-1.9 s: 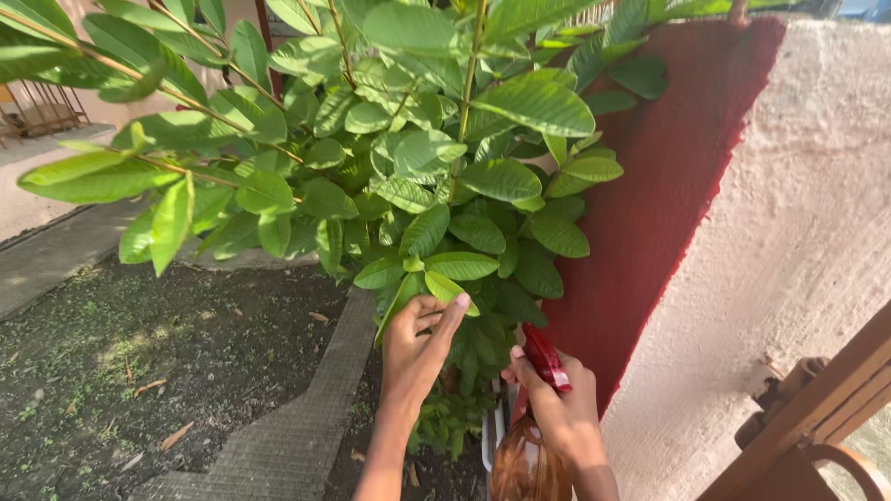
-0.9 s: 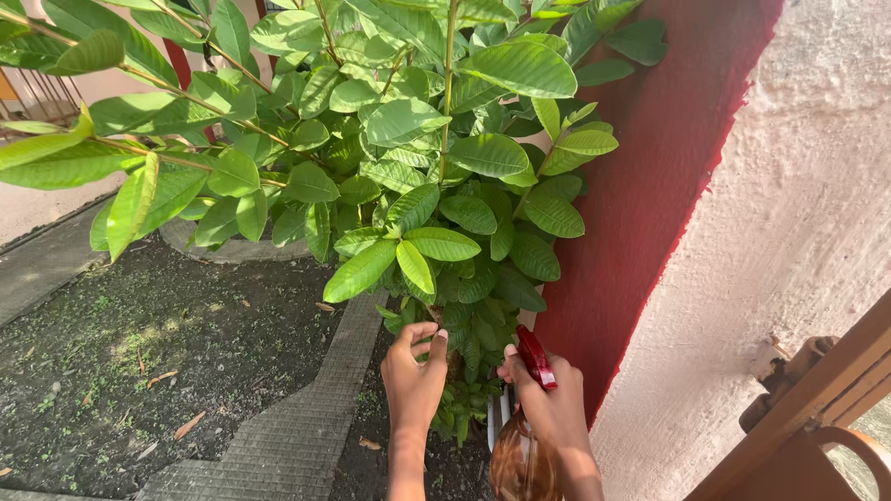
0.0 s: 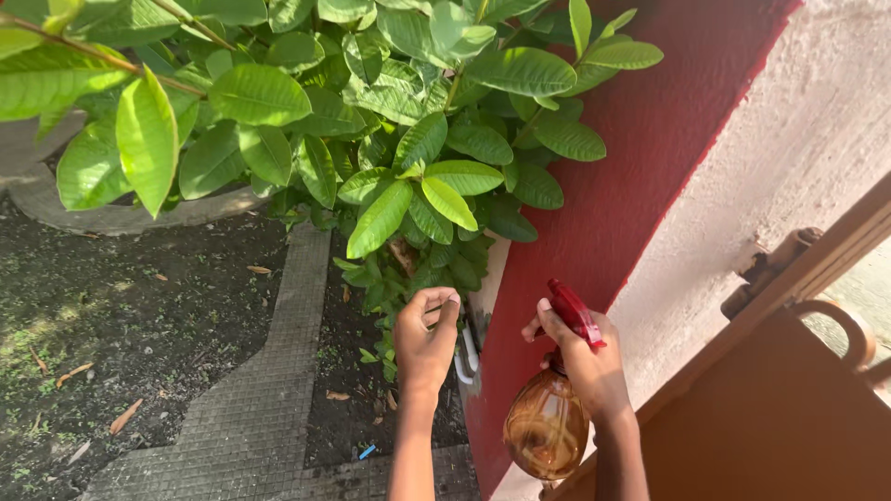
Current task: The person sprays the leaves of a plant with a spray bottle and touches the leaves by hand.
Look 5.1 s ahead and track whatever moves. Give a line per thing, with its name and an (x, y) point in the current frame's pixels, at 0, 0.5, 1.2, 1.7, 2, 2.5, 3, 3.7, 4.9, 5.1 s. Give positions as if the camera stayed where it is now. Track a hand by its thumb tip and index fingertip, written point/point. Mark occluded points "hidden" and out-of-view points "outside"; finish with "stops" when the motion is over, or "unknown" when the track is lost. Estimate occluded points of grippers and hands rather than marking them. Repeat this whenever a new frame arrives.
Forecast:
amber spray bottle with red trigger head: (551, 397) (537, 358) (542, 269) (523, 314) (520, 318) (530, 330) (526, 343) (533, 348) (515, 318) (514, 317)
left hand: (455, 297)/(455, 293) (450, 273)/(449, 270) (469, 200)/(437, 181) (445, 221)/(425, 208) (459, 234)/(441, 235) (455, 247)/(445, 242) (473, 252)/(463, 250) (470, 255)/(471, 255) (418, 251)/(417, 229) (401, 239)/(418, 216)
right hand: (546, 303)/(535, 323) (518, 278)/(509, 298) (517, 194)/(515, 219) (490, 250)/(486, 264) (494, 262)/(494, 284) (499, 279)/(502, 302) (521, 278)/(519, 302) (527, 291)/(524, 312) (485, 271)/(479, 290) (482, 278)/(478, 289)

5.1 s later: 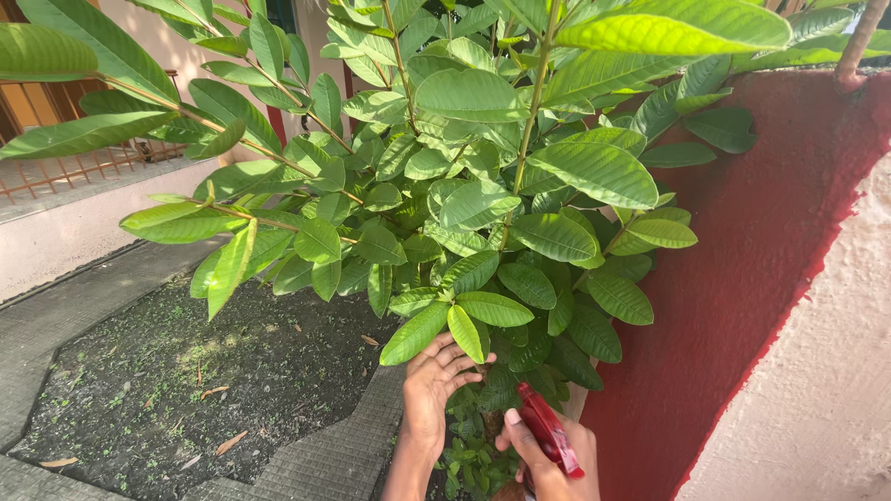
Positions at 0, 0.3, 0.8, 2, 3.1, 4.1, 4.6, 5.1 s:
amber spray bottle with red trigger head: (536, 468) (532, 473) (553, 472) (573, 439) (564, 410) (584, 396) (591, 411) (591, 415)
left hand: (440, 350)/(467, 330) (429, 322)/(460, 322) (483, 337)/(472, 324) (442, 319)/(470, 318) (471, 271)/(459, 270) (482, 276)/(467, 259) (484, 288)/(461, 259) (479, 296)/(465, 269)
right hand: (509, 412)/(508, 422) (506, 416)/(501, 427) (517, 418)/(516, 425) (547, 381)/(554, 378) (541, 302)/(542, 325) (554, 286)/(559, 325) (557, 303)/(555, 328) (561, 308)/(563, 337)

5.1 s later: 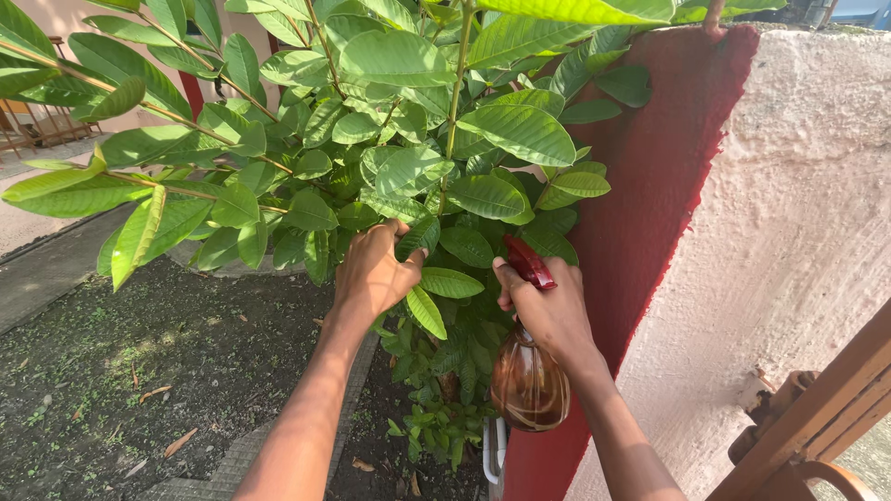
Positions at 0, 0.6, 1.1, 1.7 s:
amber spray bottle with red trigger head: (529, 355) (530, 362) (545, 389) (563, 392)
left hand: (421, 256)/(405, 231) (420, 253)/(407, 230) (415, 255)/(396, 217) (538, 292)/(545, 228)
right hand: (497, 260)/(502, 288) (519, 269)/(519, 295) (532, 297)/(531, 319) (562, 308)/(554, 318)

